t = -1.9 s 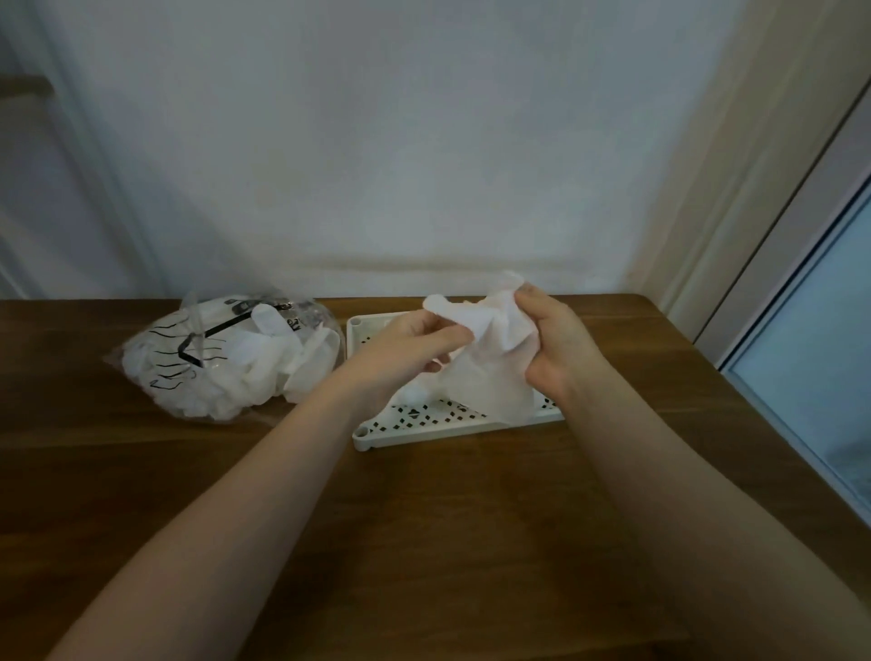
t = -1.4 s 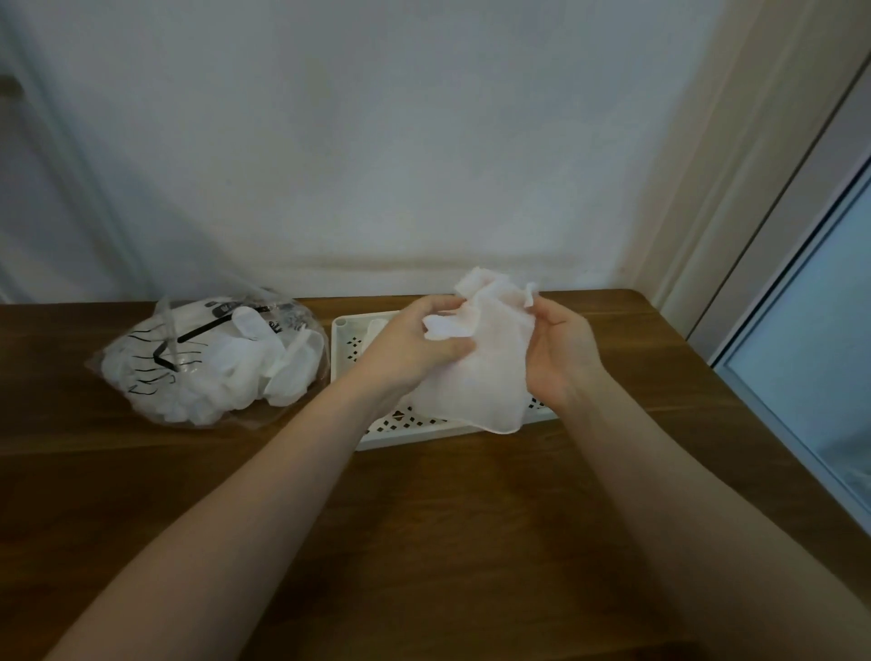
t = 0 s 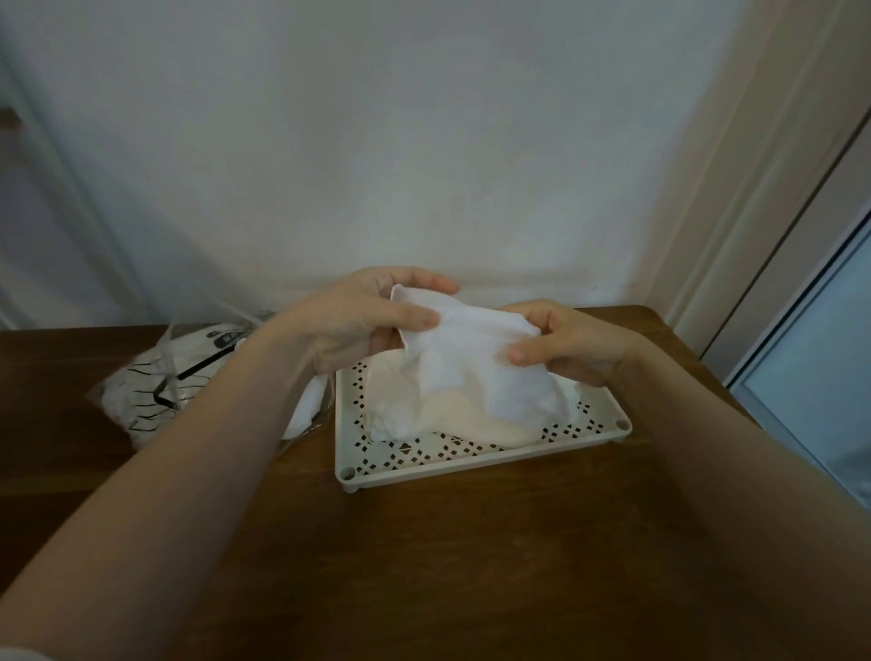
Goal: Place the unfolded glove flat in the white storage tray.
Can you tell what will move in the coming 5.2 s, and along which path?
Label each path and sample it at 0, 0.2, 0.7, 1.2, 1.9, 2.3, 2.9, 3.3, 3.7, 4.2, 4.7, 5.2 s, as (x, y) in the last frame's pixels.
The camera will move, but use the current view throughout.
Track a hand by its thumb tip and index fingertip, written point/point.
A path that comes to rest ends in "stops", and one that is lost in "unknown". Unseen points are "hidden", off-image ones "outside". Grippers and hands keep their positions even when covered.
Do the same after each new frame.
translucent white disposable glove: (476, 357) (496, 357) (479, 305) (466, 386) (457, 388) (485, 383) (485, 383) (485, 383) (485, 383) (485, 383) (485, 383) hidden
translucent white disposable glove: hidden hidden hidden hidden hidden hidden (290, 392) (283, 401) (287, 407) (255, 386) (287, 343) (352, 375)
clear printed plastic bag of gloves: (184, 382) (184, 382) (184, 382) (184, 382) (184, 382) (184, 382) (190, 395) (183, 395) (176, 391) (188, 395) (193, 393) (199, 395)
left hand: (438, 326)/(458, 296) (440, 309)/(450, 295) (424, 301)/(449, 279) (407, 402)/(412, 403) (419, 409)/(385, 376) (302, 344)/(326, 343) (265, 366)/(295, 347) (299, 360)/(298, 411) (319, 367)/(320, 355) (265, 338)/(282, 328) (318, 371)/(314, 347) (305, 357)/(307, 363)
right hand: (508, 374)/(468, 350) (521, 338)/(502, 345) (525, 302)/(519, 290) (505, 409)/(507, 423) (482, 431)/(497, 363) (350, 377)/(333, 371) (318, 404)/(315, 377) (327, 351)/(325, 361) (339, 359)/(330, 356) (305, 381)/(300, 358) (337, 317)/(316, 326) (406, 307)/(392, 308)

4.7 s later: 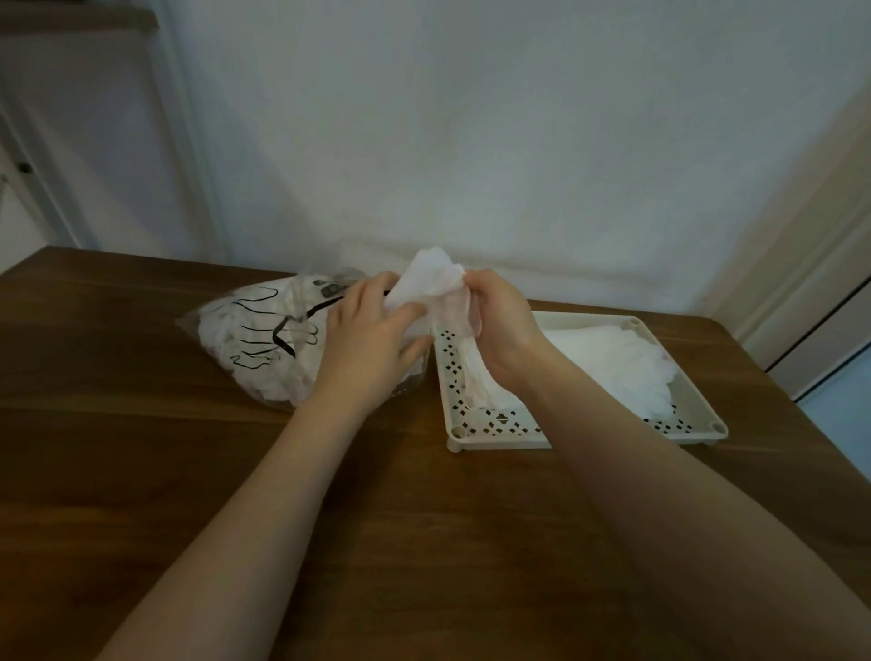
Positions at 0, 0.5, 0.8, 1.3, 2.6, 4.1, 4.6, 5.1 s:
translucent white disposable glove: (433, 293) (534, 332) (598, 362) (716, 364) (644, 346) (614, 385) stops
translucent white disposable glove: hidden hidden hidden hidden hidden hidden (402, 357) (461, 366)
left hand: (427, 330)/(419, 307) (429, 313)/(420, 320) (566, 277)/(557, 298) (541, 267)/(559, 271) (535, 310)/(541, 326) (360, 314)/(383, 317) (390, 334)/(396, 320) (435, 329)/(442, 355)
right hand: (458, 278)/(434, 284) (534, 277)/(538, 274) (537, 274)/(505, 289) (614, 310)/(604, 311) (609, 350)/(600, 348) (385, 370)/(369, 361) (398, 334)/(387, 354) (489, 309)/(477, 327)

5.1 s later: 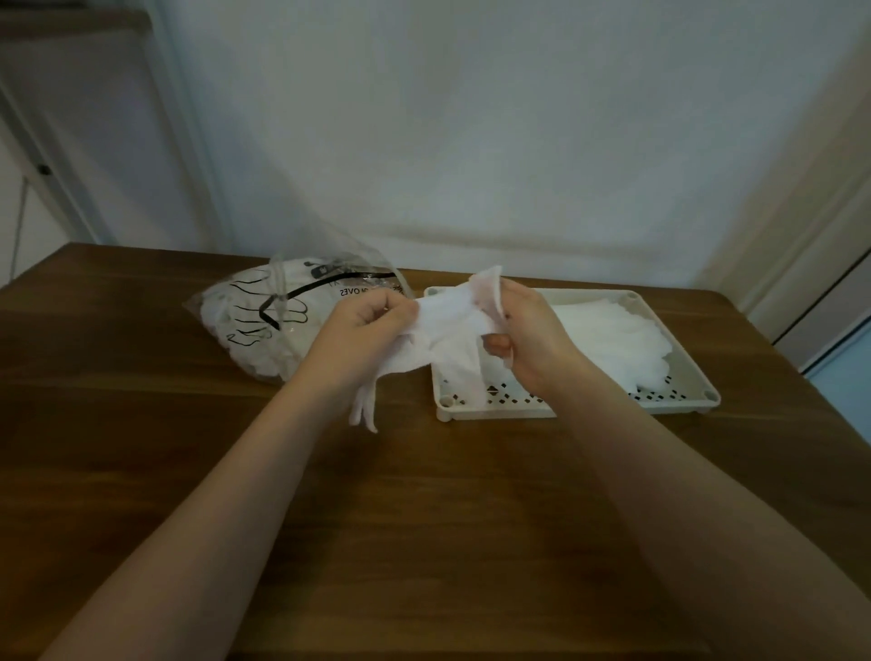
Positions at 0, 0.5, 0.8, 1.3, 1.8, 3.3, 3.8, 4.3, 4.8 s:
translucent white disposable glove: (438, 334) (589, 332) (590, 350) (682, 322) (641, 314) (560, 328) (565, 336) stops
left hand: (417, 302)/(424, 327) (492, 274)/(492, 269) (628, 228)/(590, 277) (625, 262)/(644, 272) (559, 267)/(549, 274) (485, 298)/(476, 279) (325, 283)/(349, 268) (365, 333)/(386, 297) (392, 314)/(380, 285)
right hand: (473, 284)/(460, 301) (587, 274)/(584, 280) (595, 287)/(550, 291) (641, 289)/(593, 305) (621, 304)/(630, 312) (525, 330)/(567, 286) (360, 362)/(337, 320) (386, 321)/(387, 321) (473, 261)/(464, 266)

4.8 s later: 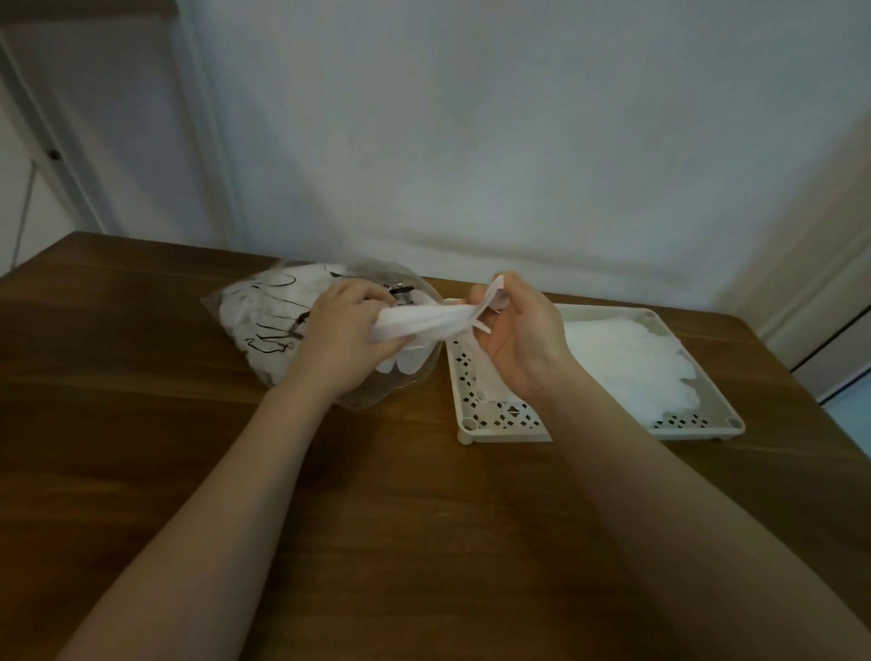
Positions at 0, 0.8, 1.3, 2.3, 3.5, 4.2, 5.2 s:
translucent white disposable glove: (433, 320) (423, 349) (408, 314) (488, 344) (637, 345) (596, 346) (622, 368)
clear printed plastic bag of gloves: (316, 327) (308, 319) (291, 322) (315, 322) stops
left hand: (412, 326)/(399, 295) (448, 295)/(431, 281) (367, 320)/(368, 326) (464, 267)/(459, 285) (584, 265)/(586, 276) (520, 307)/(543, 322) (428, 416)/(443, 387)
right hand: (500, 276)/(491, 281) (428, 310)/(425, 315) (456, 271)/(441, 275) (508, 260)/(500, 270) (645, 326)/(645, 334) (615, 360)/(608, 355) (514, 351)/(514, 358)

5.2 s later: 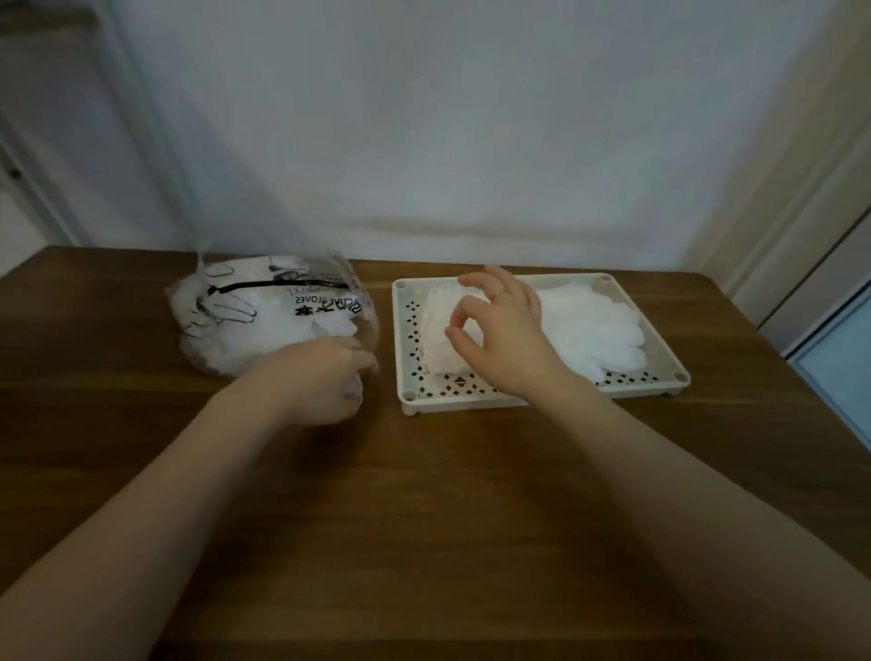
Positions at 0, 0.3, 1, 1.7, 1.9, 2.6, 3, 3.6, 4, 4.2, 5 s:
translucent white disposable glove: (351, 393) (318, 394) (481, 349) (477, 331) (484, 343) (535, 287) (566, 235) (526, 313) (526, 329) (504, 329) (496, 323)
left hand: (369, 392)/(387, 364) (363, 368)/(349, 372) (430, 263)/(450, 285) (408, 249)/(432, 270) (434, 232)/(454, 272) (532, 208)/(548, 226) (542, 158)/(559, 179) (466, 281)/(479, 290) (457, 336)/(458, 354) (483, 328)/(453, 355) (461, 321)/(440, 329)
right hand: (445, 323)/(449, 330) (416, 331)/(414, 338) (484, 271)/(468, 298) (525, 288)/(527, 279) (507, 289)/(513, 261) (591, 257)/(552, 278) (610, 231)/(608, 232) (572, 306)/(548, 304) (568, 301)/(578, 336) (510, 320)/(507, 294) (482, 338)/(509, 281)

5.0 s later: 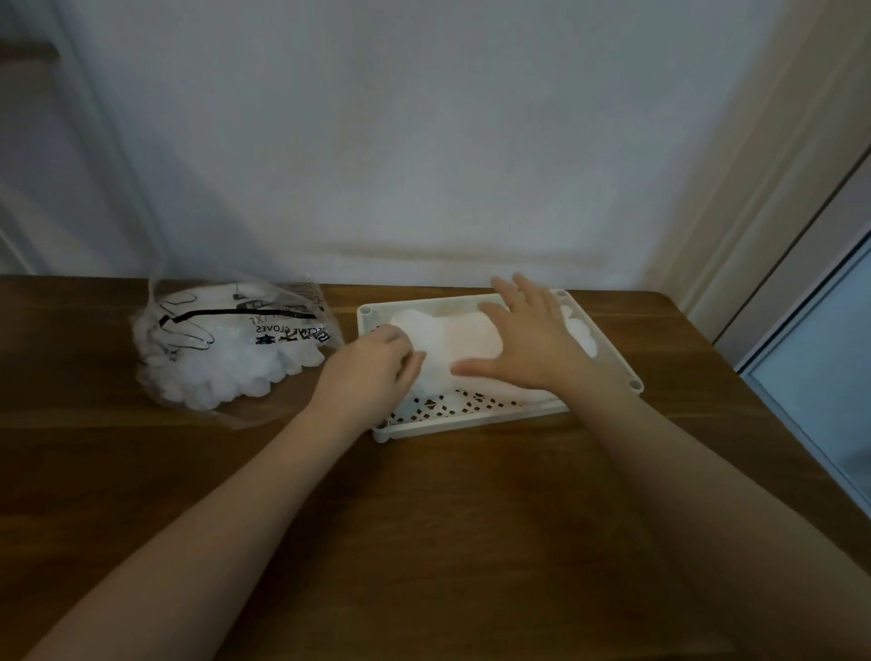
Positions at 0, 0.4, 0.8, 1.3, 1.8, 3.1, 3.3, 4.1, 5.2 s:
translucent white disposable glove: hidden hidden hidden (285, 339) (309, 332) (338, 347) (333, 354) (353, 360) (387, 380)
clear printed plastic bag of gloves: (235, 345) (235, 345) (253, 339) (249, 318) (274, 331) (266, 330) (262, 331) (263, 332) (245, 336)
left hand: (428, 346)/(408, 354) (242, 327)/(256, 315) (254, 336)/(241, 306) (232, 285)/(222, 277) (274, 322)/(292, 316) (297, 298)/(303, 314) (296, 296)/(291, 324) (312, 327)/(307, 328) (265, 343)/(264, 349)
right hand: (449, 362)/(475, 304) (277, 367)/(256, 349) (299, 381)/(317, 331) (285, 325)/(297, 338) (348, 283)/(314, 295) (343, 287)/(330, 304) (297, 302)/(303, 312) (337, 324)/(333, 326) (362, 340)/(368, 347)

